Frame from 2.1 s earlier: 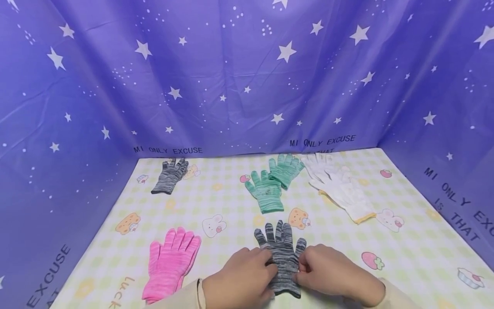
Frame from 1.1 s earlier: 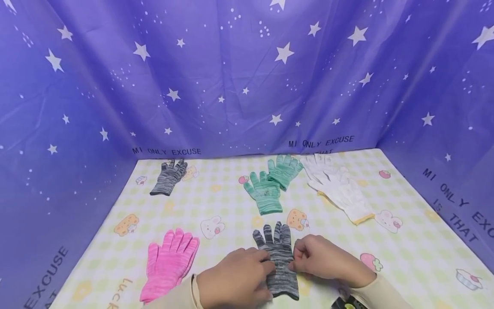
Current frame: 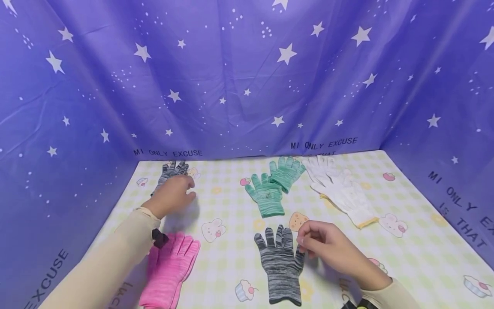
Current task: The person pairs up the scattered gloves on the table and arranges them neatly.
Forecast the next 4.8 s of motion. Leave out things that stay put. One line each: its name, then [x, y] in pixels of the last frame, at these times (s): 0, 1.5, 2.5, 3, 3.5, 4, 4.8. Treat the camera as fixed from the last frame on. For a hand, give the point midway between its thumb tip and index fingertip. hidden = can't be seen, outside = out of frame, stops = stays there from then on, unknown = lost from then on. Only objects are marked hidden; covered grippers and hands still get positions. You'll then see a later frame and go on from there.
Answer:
gray striped knit glove: [169, 173] [170, 178] [171, 174] [186, 173] [206, 185] [218, 208] [230, 247]
left hand: [200, 191] [160, 184] [164, 171] [180, 170] [205, 181] [216, 204] [227, 246]
right hand: [306, 241] [304, 249] [293, 254] [294, 253] [295, 254] [297, 258] [305, 275]

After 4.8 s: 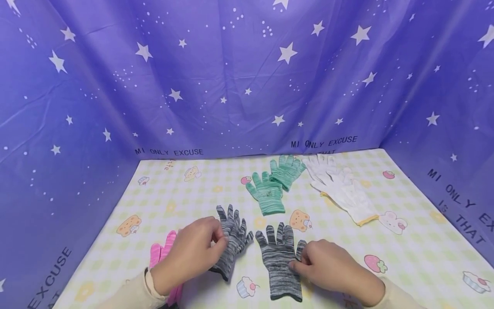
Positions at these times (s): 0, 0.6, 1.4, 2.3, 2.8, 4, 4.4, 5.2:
gray striped knit glove: [282, 261] [282, 261] [281, 261] [275, 252] [257, 249] [228, 261] stops
gray striped knit glove: [232, 242] [232, 261] [233, 263] [232, 263] [231, 269] hidden hidden hidden
left hand: [228, 242] [225, 265] [225, 272] [222, 260] [232, 256] [220, 264] [220, 266] [235, 272]
right hand: [306, 271] [306, 276] [301, 278] [292, 259] [275, 255] [247, 274] [250, 278] [245, 272]

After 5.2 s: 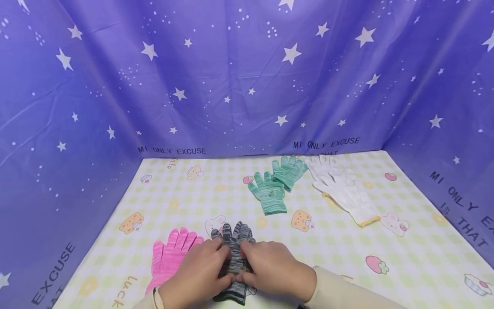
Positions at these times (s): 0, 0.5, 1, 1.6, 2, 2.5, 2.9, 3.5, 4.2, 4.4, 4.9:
left hand: [237, 271] [243, 270] [244, 272] [245, 272] [245, 270] [244, 270] [245, 271] [245, 270] [256, 234] [260, 224] [264, 212]
right hand: [247, 271] [246, 268] [248, 270] [248, 271] [248, 271] [248, 271] [247, 271] [247, 270] [279, 237] [283, 231] [291, 222]

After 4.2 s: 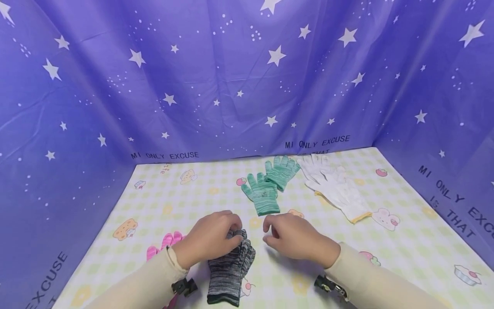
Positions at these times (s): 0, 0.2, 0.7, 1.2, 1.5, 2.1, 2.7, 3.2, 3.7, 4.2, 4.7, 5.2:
green knit glove: [262, 194] [262, 194] [262, 194] [262, 194] [264, 194] [265, 194] [264, 193] [265, 194] [271, 197] [278, 215] [285, 237] [285, 253]
left hand: [246, 234] [251, 224] [255, 212] [252, 209] [255, 204] [260, 201] [258, 195] [261, 191] [266, 193] [275, 214] [282, 236] [280, 258]
right hand: [270, 236] [273, 230] [282, 221] [289, 213] [293, 207] [296, 205] [301, 203] [304, 201] [306, 197] [308, 198] stops

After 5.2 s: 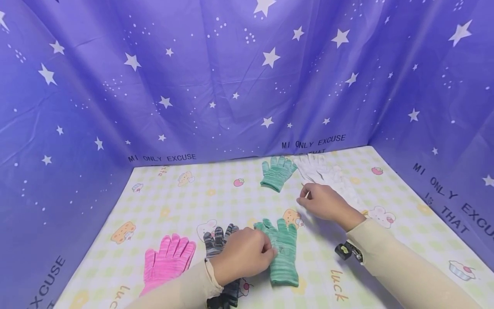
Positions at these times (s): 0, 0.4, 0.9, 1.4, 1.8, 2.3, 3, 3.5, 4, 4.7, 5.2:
left hand: [277, 257] [273, 266] [271, 272] [282, 271] [279, 274] [285, 269] [283, 262] [281, 264] stops
right hand: [306, 200] [306, 201] [305, 202] [305, 203] [303, 203] [298, 191] [292, 182] [291, 180] [288, 181] [289, 179] [295, 176]

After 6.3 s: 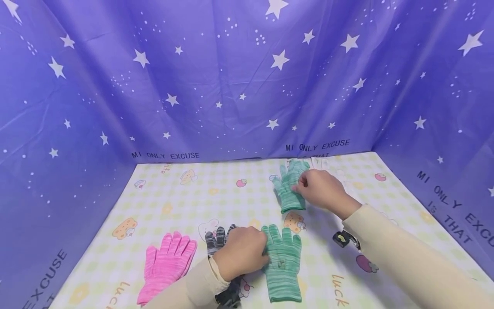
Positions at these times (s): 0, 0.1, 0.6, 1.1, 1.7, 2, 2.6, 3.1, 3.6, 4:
green knit glove: [291, 186] [291, 189] [299, 201] [312, 219] [325, 241] [328, 248] [330, 257] [332, 259] [333, 259] [336, 259]
left hand: [268, 258] [268, 259] [268, 259] [270, 257] [270, 260] [271, 261] [274, 260] [289, 260] [313, 275] [334, 285]
right hand: [306, 191] [307, 193] [314, 206] [329, 226] [342, 248] [347, 257] [350, 266] [353, 270] stops

